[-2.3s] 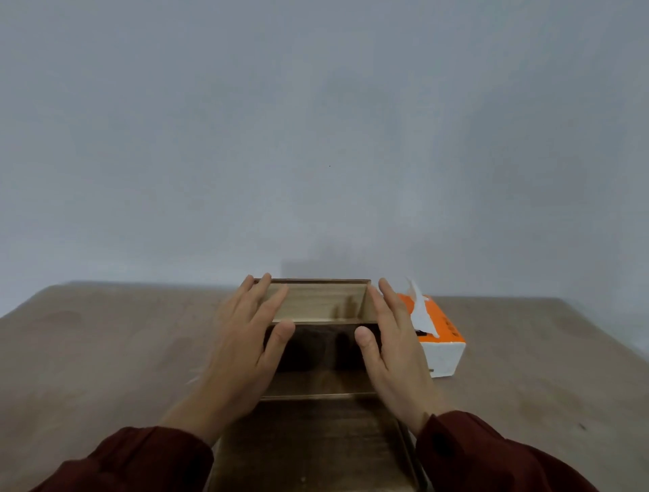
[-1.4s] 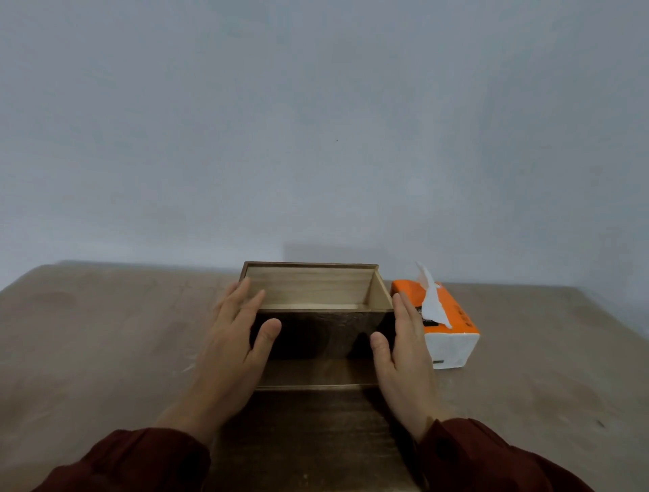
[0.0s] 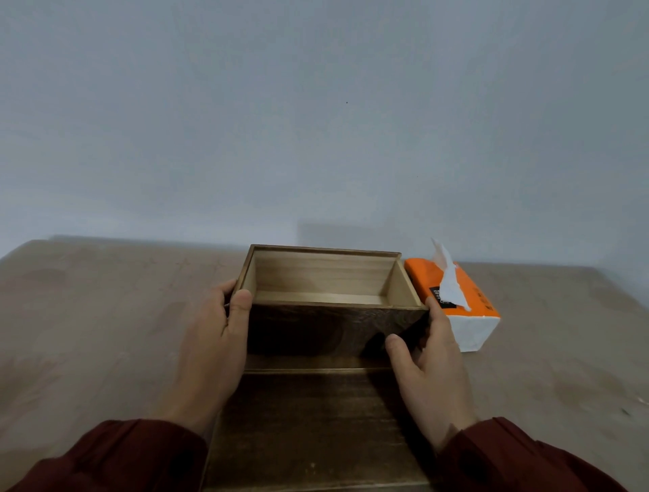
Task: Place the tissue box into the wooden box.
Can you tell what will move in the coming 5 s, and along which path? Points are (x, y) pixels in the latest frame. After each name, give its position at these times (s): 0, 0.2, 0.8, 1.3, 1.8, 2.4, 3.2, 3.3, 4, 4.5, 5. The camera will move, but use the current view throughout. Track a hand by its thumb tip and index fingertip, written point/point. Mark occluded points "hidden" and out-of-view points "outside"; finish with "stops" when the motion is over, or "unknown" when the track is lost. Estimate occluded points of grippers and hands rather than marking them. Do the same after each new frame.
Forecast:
orange tissue pack: (456, 304) (456, 304) (456, 304) (456, 304) (462, 293) (476, 276) (417, 225) (401, 223) (333, 232) (337, 248) (337, 258)
left hand: (243, 288)/(244, 274) (244, 291)/(246, 277) (309, 278)/(313, 257) (437, 288)/(431, 290) (449, 290)/(444, 295) (455, 271)/(461, 262) (355, 215)/(357, 185) (338, 217)/(342, 188) (282, 229)/(273, 190) (285, 226)/(286, 213) (291, 244)/(288, 227)
right hand: (385, 335)/(423, 286) (385, 336)/(423, 289) (435, 322)/(429, 289) (443, 320)/(452, 290) (430, 320)/(457, 294) (441, 298)/(476, 264) (427, 261)/(461, 216) (427, 254)/(448, 212) (370, 239)/(360, 210) (379, 247)/(373, 250) (377, 254)/(371, 247)

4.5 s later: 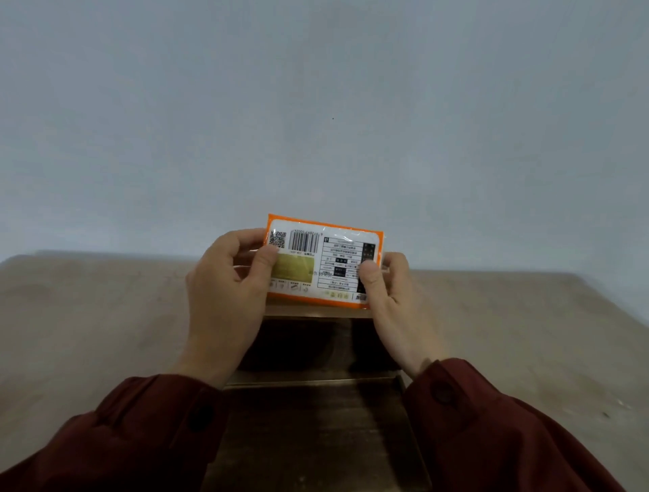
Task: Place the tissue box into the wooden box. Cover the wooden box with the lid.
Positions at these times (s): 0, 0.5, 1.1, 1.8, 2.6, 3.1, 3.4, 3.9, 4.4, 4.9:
orange tissue pack: (322, 261) (324, 270) (318, 285) (316, 295) stops
flat wooden sliding lid: (313, 436) (313, 436) (313, 436) (313, 436) (313, 436) (313, 436) (313, 436) (317, 422) (323, 384) (361, 301)
left hand: (272, 240)/(273, 228) (278, 257)/(276, 240) (282, 276)/(278, 259) (291, 284)/(286, 279) (307, 303)/(307, 290) (383, 361)/(385, 353) (385, 397)/(387, 378) (376, 380)/(376, 347) (334, 317)/(348, 317) (356, 239)/(371, 242)
right hand: (364, 259)/(359, 262) (363, 266)/(358, 258) (349, 274)/(354, 281) (355, 291)/(353, 305) (367, 300)/(359, 297) (390, 355)/(396, 361) (386, 380)/(407, 386) (401, 362)/(409, 367) (421, 334)/(427, 339) (432, 322)/(434, 319)

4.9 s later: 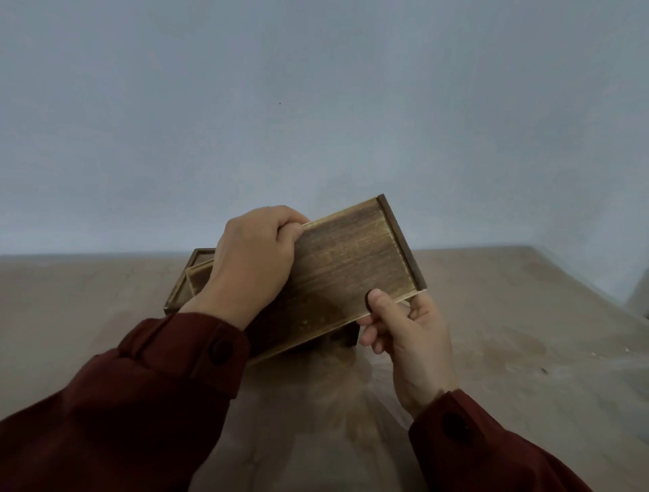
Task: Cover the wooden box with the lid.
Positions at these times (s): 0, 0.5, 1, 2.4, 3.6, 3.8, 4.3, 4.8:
flat wooden sliding lid: (309, 281) (360, 258) (388, 257) (426, 267) (409, 272) (405, 272) (396, 272) (390, 273)
left hand: (295, 220)/(312, 222) (347, 203)/(360, 205) (363, 212)/(370, 198) (324, 281)/(327, 278) (310, 278)/(311, 277) (306, 280)/(304, 277) (297, 274)/(291, 275) (294, 272)/(289, 280)
right hand: (371, 294)/(375, 293) (340, 310)/(338, 314) (359, 299)/(348, 296) (403, 285)/(397, 280) (380, 290)/(373, 291) (375, 292)/(379, 299) (366, 292)/(372, 305) (395, 289)/(392, 298)

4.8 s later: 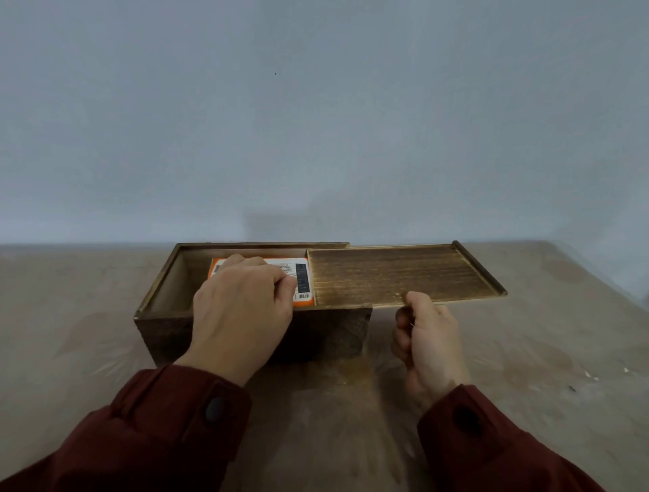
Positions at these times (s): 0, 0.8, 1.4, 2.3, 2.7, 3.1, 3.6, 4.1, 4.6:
flat wooden sliding lid: (401, 275) (377, 276) (363, 276) (347, 277) (337, 277) (340, 277) (340, 278) (329, 279) (300, 280)
left hand: (289, 274)/(284, 282) (270, 277)/(267, 287) (237, 287)/(237, 290) (236, 288)/(236, 291) (238, 287)/(237, 293) (238, 288)/(235, 294) (195, 289)/(189, 270) (184, 289)/(159, 262) (186, 307)/(157, 257)
right hand: (406, 294)/(402, 305) (403, 294)/(398, 308) (386, 297)/(386, 316) (385, 298)/(391, 317) (376, 295)/(377, 320) (391, 295)/(431, 276) (396, 294)/(433, 270) (394, 292)/(420, 271) (393, 293)/(392, 275)

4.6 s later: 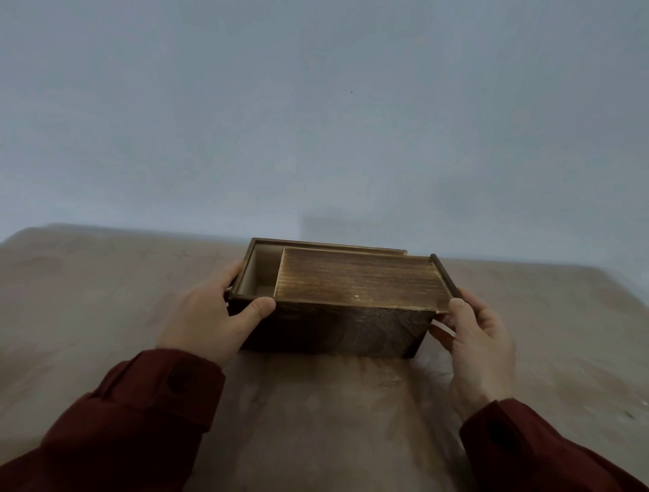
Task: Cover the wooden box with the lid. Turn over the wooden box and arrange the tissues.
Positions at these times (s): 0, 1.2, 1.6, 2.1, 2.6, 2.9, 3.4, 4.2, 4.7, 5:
orange tissue pack: hidden hidden hidden hidden hidden hidden (339, 332) (349, 329) (349, 319) (350, 320)
dark wooden box: (329, 304) (329, 304) (332, 300) (331, 302) (333, 299) (338, 297) (346, 287) (350, 298) stops
flat wooden sliding lid: (362, 280) (330, 275) (331, 275) (331, 275) (332, 266) (336, 258) hidden hidden hidden hidden
left hand: (269, 293)/(246, 247) (270, 299)/(246, 248) (255, 331)/(242, 300) (249, 336)/(240, 307) (243, 327)/(244, 295) (246, 311)/(246, 287) (249, 285)/(248, 269) (258, 256)/(267, 280) (257, 239)/(247, 288) (261, 256)/(270, 274)
right hand: (454, 300)/(453, 284) (422, 301)/(422, 281) (391, 339)/(399, 310) (397, 340)/(399, 318) (404, 333)/(404, 315) (415, 321)/(411, 307) (439, 300)/(428, 304) (452, 274)/(439, 309) (452, 265)/(443, 306) (466, 274)/(434, 306)

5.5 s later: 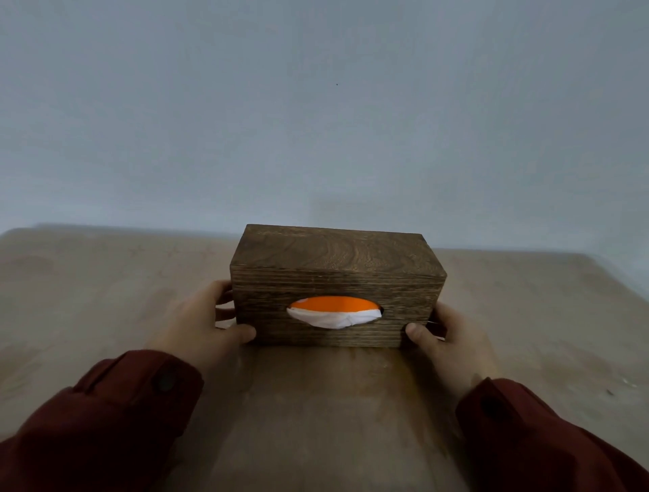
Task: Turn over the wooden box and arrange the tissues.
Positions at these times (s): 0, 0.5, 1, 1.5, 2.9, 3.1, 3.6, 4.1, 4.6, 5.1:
orange tissue pack: (335, 308) (334, 306) (338, 288) (339, 280) (334, 288) stops
dark wooden box: (336, 287) (337, 285) (338, 287) (337, 287) (331, 320) stops
left hand: (251, 326)/(244, 281) (245, 322)/(249, 296) (243, 302)/(253, 286) (238, 293)/(251, 285) (232, 280)/(225, 335) (234, 282)/(231, 327) (302, 281)/(308, 276) (330, 289)/(334, 287) (328, 293)/(329, 286) (313, 284)/(316, 284)
right hand: (408, 322)/(407, 297) (411, 321)/(406, 298) (422, 311)/(410, 302) (429, 301)/(413, 300) (435, 296)/(423, 334) (433, 298)/(423, 332) (369, 292)/(364, 290) (341, 293)/(343, 295) (341, 281)/(346, 292) (340, 284)/(338, 288)

